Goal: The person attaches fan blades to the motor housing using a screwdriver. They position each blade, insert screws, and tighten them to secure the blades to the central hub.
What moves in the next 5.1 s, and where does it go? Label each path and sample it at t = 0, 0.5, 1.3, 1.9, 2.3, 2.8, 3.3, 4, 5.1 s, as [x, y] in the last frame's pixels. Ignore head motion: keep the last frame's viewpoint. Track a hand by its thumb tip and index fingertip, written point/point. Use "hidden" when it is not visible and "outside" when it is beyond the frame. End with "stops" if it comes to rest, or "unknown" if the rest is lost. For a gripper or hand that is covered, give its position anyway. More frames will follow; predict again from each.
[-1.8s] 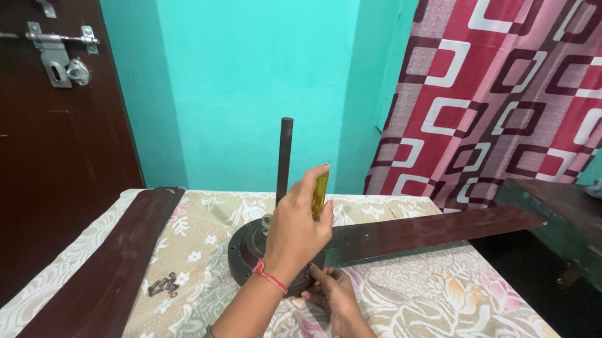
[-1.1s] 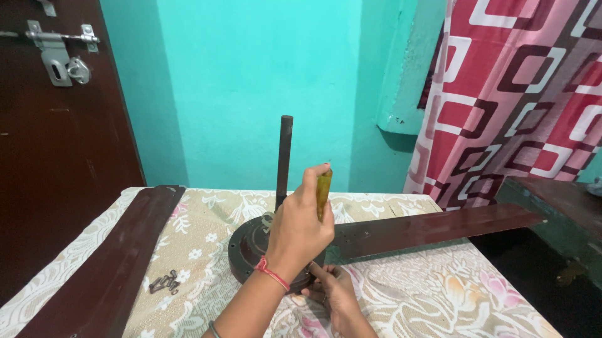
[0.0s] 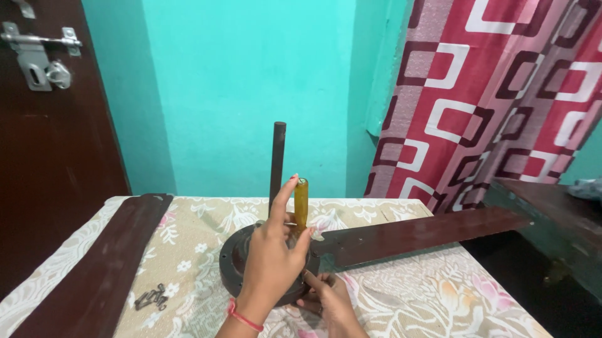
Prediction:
yellow-handled screwdriver: [301, 210] [303, 214] [315, 209] [324, 211] [319, 211] [317, 211] [318, 210] [325, 211] [326, 209]
left hand: [309, 230]/[291, 176] [312, 232]/[279, 177] [290, 257]/[266, 220] [293, 261]/[263, 220] [295, 267]/[265, 222] [293, 265]/[265, 223] [293, 264]/[266, 224] [292, 264]/[265, 226] [292, 265]/[263, 229]
right hand: [307, 271]/[313, 283] [329, 230]/[341, 207] [304, 207]/[319, 173] [314, 214]/[329, 177] [313, 219]/[325, 177] [314, 219]/[322, 176] [313, 222]/[327, 176] [314, 217]/[333, 173] [316, 220]/[337, 174]

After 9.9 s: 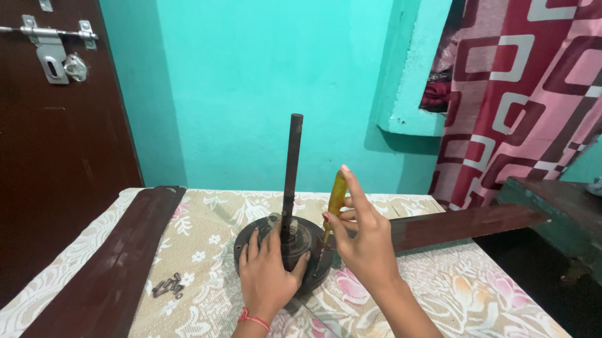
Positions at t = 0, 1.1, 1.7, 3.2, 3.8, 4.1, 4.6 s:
yellow-handled screwdriver: [334, 203] [358, 199] [326, 247] [299, 269] [300, 266] [312, 256] [319, 244]
small metal screw: [319, 256] [319, 256] [313, 264] hidden hidden [181, 282] [181, 282]
left hand: [305, 257]/[278, 219] [304, 261]/[297, 250] [314, 270]/[309, 266] [177, 263]/[178, 273] [222, 223]/[219, 230] [301, 236]/[293, 233] [311, 238]/[304, 226]
right hand: [327, 217]/[345, 169] [355, 210]/[388, 161] [322, 250]/[324, 242] [295, 278]/[291, 251] [296, 276]/[292, 249] [311, 261]/[311, 239] [320, 255]/[313, 225]

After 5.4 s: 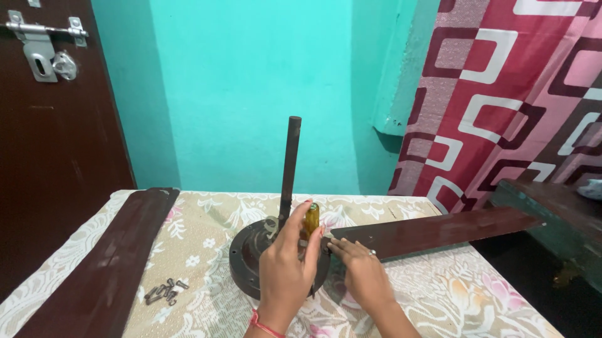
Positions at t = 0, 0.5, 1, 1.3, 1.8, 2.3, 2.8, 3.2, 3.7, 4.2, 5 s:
yellow-handled screwdriver: [311, 228] [312, 235] [312, 238] [313, 238] [305, 222] [302, 206] [314, 195] [327, 193] [329, 194] [328, 191] [335, 191]
fan motor housing with rod: [278, 256] [277, 254] [274, 255] [275, 255] [277, 253] [283, 253] [291, 250] stops
dark brown fan blade: [433, 233] [453, 257] [458, 294] [458, 293] [468, 298] [449, 307] stops
left hand: [318, 229]/[306, 200] [321, 236]/[317, 209] [322, 244]/[315, 204] [315, 256]/[316, 200] [313, 238]/[300, 186] [311, 221]/[292, 171] [319, 210]/[309, 164] [328, 211]/[326, 161] [336, 207]/[330, 159] [333, 205]/[331, 155] [341, 207]/[342, 159]
right hand: [353, 262]/[331, 242] [349, 271]/[329, 254] [335, 290]/[329, 246] [335, 290]/[324, 242] [338, 284]/[331, 246] [319, 294]/[335, 253] [329, 292]/[336, 249] [331, 291]/[336, 248] [328, 297]/[335, 248] [338, 305]/[341, 254] [341, 297]/[339, 251]

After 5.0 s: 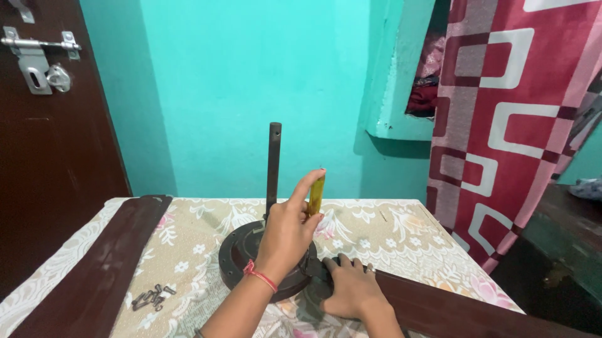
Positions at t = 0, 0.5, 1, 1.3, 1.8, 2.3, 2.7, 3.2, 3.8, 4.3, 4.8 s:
left hand: [322, 216]/[320, 168] [329, 217]/[326, 168] [326, 215]/[321, 165] [326, 216]/[323, 166] [324, 213]/[322, 168] [324, 206]/[323, 164] [326, 195]/[323, 167] [329, 184]/[325, 171] [326, 177]/[325, 170] [328, 173]/[327, 170] [332, 178]/[325, 176]

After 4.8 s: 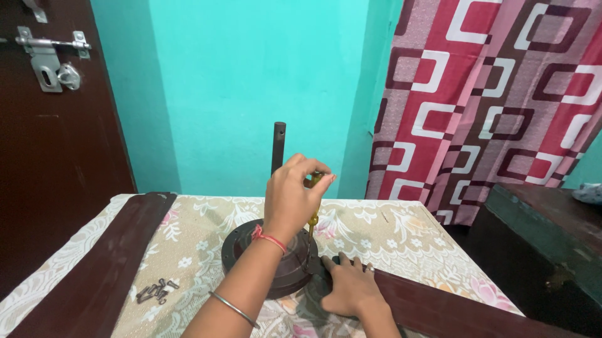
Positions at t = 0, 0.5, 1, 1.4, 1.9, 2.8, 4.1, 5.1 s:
left hand: [332, 176]/[324, 174] [330, 174]/[332, 166] [323, 175]/[326, 165] [330, 180]/[328, 170] [331, 183]/[331, 170] [328, 185]/[332, 163] [329, 177]/[325, 164] [328, 178]/[328, 168]

